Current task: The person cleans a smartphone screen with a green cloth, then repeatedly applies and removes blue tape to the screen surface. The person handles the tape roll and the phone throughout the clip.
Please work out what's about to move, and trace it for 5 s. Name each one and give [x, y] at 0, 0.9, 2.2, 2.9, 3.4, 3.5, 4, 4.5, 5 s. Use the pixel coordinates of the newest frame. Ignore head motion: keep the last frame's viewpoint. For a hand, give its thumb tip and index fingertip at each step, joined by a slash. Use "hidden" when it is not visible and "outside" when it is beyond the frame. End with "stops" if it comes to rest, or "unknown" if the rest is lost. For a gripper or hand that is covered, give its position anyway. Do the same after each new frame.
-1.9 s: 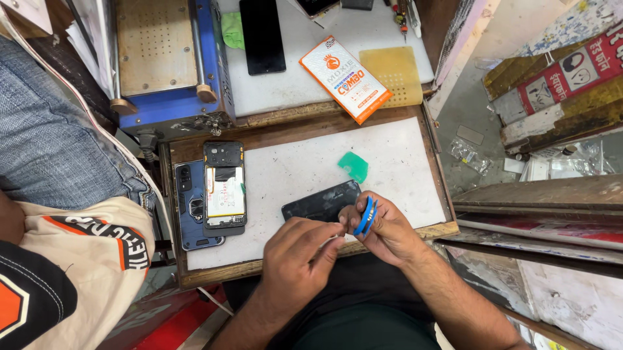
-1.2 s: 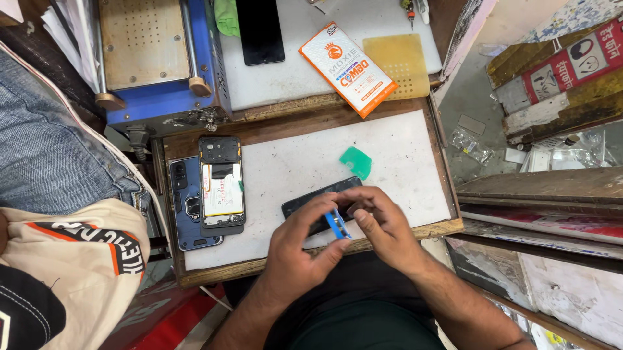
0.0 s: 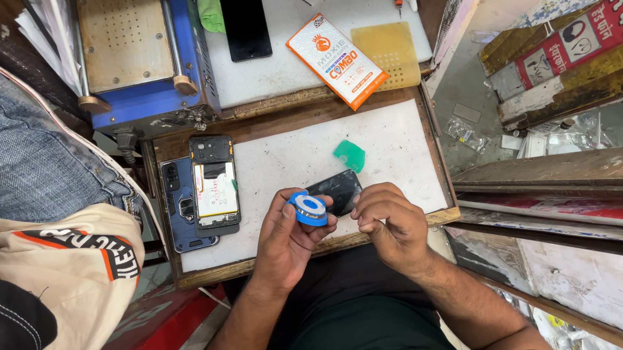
blue plastic wire spool: [309, 208] [312, 223] [328, 234] [337, 233] [333, 229] [333, 229] [336, 235] [343, 240] [338, 234]
left hand: [286, 204]/[305, 195] [288, 211]/[324, 209] [300, 226]/[326, 220] [337, 242]/[334, 213] [332, 236]/[326, 213] [330, 231]/[325, 212] [353, 254]/[328, 221] [340, 239]/[339, 234] [347, 256]/[328, 212]
right hand: [358, 223]/[362, 224] [333, 235]/[332, 218] [348, 250]/[339, 228] [349, 250]/[347, 232] [347, 232]/[344, 225] [348, 229]/[343, 223] [351, 246]/[344, 228] [356, 246]/[348, 230] [347, 252]/[345, 229]

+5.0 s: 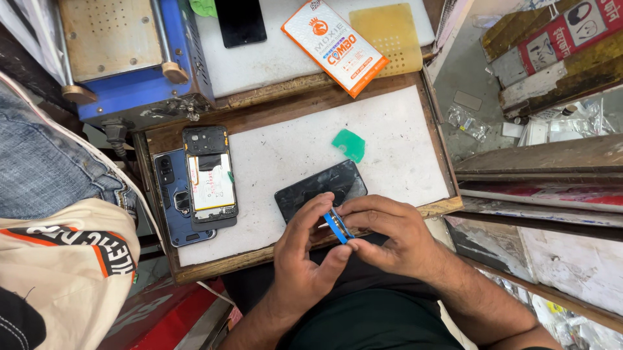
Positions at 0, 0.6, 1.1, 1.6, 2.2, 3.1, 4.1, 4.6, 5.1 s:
blue plastic wire spool: [338, 226] [341, 232] [337, 242] [339, 243] [339, 243] [340, 248] [339, 238] stops
left hand: [347, 248]/[327, 204] [355, 249]/[339, 222] [358, 254]/[337, 232] [357, 257]/[336, 236] [356, 252]/[334, 244] [354, 254]/[329, 254] [347, 260]/[326, 234] [338, 262]/[328, 231] [334, 250]/[333, 237]
right hand: [347, 244]/[345, 221] [355, 242]/[347, 226] [349, 242]/[343, 234] [351, 250]/[346, 239] [347, 249]/[343, 238] [349, 255]/[347, 245] [352, 251]/[344, 222] [349, 237]/[350, 220] [356, 233]/[366, 228]

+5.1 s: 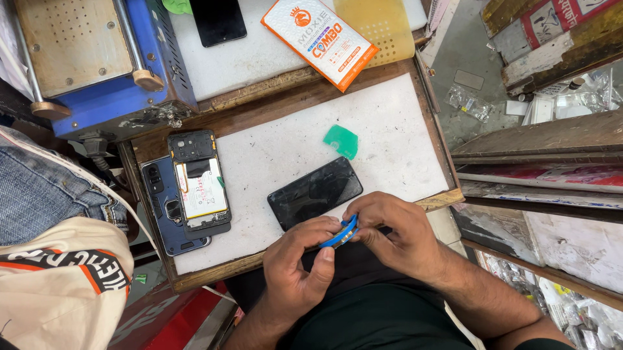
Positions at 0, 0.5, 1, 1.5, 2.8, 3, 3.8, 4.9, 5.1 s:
blue plastic wire spool: [340, 234] [348, 226] [345, 220] [350, 214] [344, 209] [346, 208] [342, 221] stops
left hand: [332, 249]/[330, 236] [340, 244]/[340, 232] [337, 238]/[335, 226] [340, 237]/[348, 213] [350, 231]/[343, 215] [345, 228]/[343, 217] [357, 236]/[342, 225] [356, 240]/[339, 228] [352, 241]/[337, 225]
right hand: [354, 230]/[364, 224] [355, 223]/[372, 222] [356, 215]/[366, 217] [365, 217]/[374, 208] [363, 224]/[384, 219] [365, 217]/[385, 213] [360, 229]/[365, 213] [363, 237]/[356, 216] [358, 236]/[351, 212]

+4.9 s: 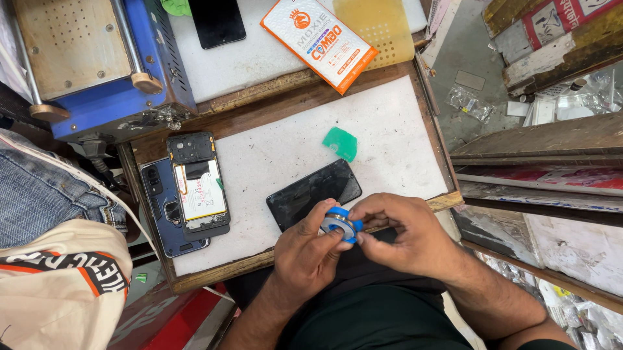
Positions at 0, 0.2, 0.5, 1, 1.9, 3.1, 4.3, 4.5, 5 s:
blue plastic wire spool: [340, 225] [338, 222] [340, 225] [340, 227] [336, 232] [337, 209] [284, 187] [314, 192] [316, 184]
left hand: [355, 242]/[338, 230] [351, 244]/[336, 227] [356, 245]/[339, 229] [353, 250]/[337, 233] [348, 255]/[334, 239] [336, 229]/[331, 208] [292, 200]/[278, 189] [322, 213]/[306, 195] [308, 200]/[300, 187]
right hand: [362, 239]/[355, 218] [357, 238]/[350, 214] [362, 224]/[364, 215] [358, 225]/[356, 213] [358, 238]/[370, 234] [346, 210]/[335, 190] [328, 203]/[323, 165] [325, 203]/[318, 189] [329, 189]/[323, 176]

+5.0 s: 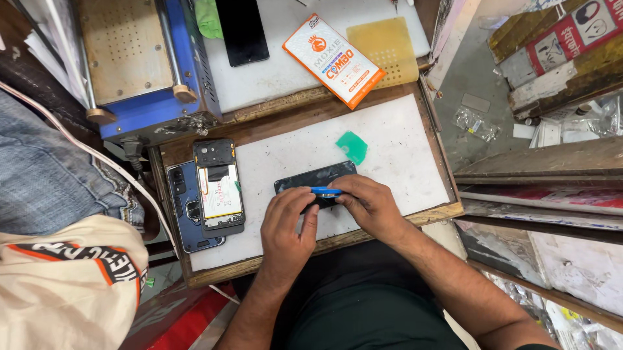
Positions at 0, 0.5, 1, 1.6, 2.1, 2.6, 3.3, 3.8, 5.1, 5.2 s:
blue plastic wire spool: [325, 192] [325, 191] [339, 193] [341, 196] [333, 190] [330, 204] [332, 206] [332, 203] [331, 207] [329, 209]
left hand: [316, 207]/[310, 194] [310, 197]/[305, 196] [304, 201]/[304, 201] [338, 202]/[335, 194] [330, 199]/[328, 199] [342, 218]/[333, 214] [343, 219]/[338, 217] [330, 218]/[331, 219] [323, 217]/[329, 218] [322, 216]/[330, 218]
right hand: [337, 198]/[332, 186] [334, 199]/[332, 187] [351, 191]/[341, 180] [347, 190]/[339, 182] [343, 185]/[335, 170] [335, 207]/[320, 186] [341, 207]/[322, 192] [353, 202]/[339, 179] [344, 228]/[343, 205] [341, 221]/[337, 209]

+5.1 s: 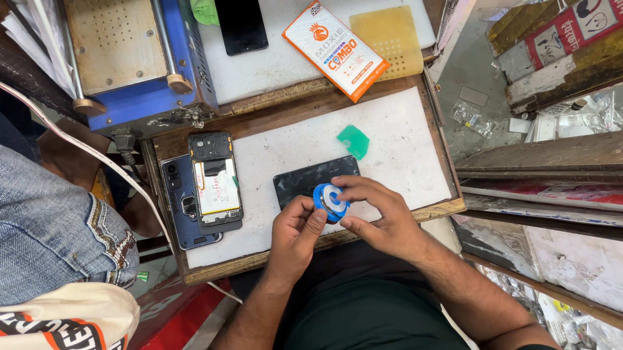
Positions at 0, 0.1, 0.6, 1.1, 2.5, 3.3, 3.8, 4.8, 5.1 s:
blue plastic wire spool: [330, 202] [328, 204] [327, 212] [329, 217] [328, 219] [321, 213] [311, 206] [309, 208] [337, 215]
left hand: [322, 213]/[328, 213] [321, 212]/[329, 213] [325, 216]/[329, 221] [335, 226]/[334, 227] [351, 236]/[341, 228] [332, 231]/[327, 230] [298, 215]/[301, 218] [283, 210]/[293, 206] [324, 223]/[331, 221]
right hand: [344, 223]/[343, 201] [340, 216]/[336, 204] [343, 217]/[340, 206] [349, 224]/[340, 211] [352, 234]/[351, 221] [357, 227]/[358, 222] [365, 215]/[366, 214] [382, 198]/[376, 200] [350, 233]/[343, 198]

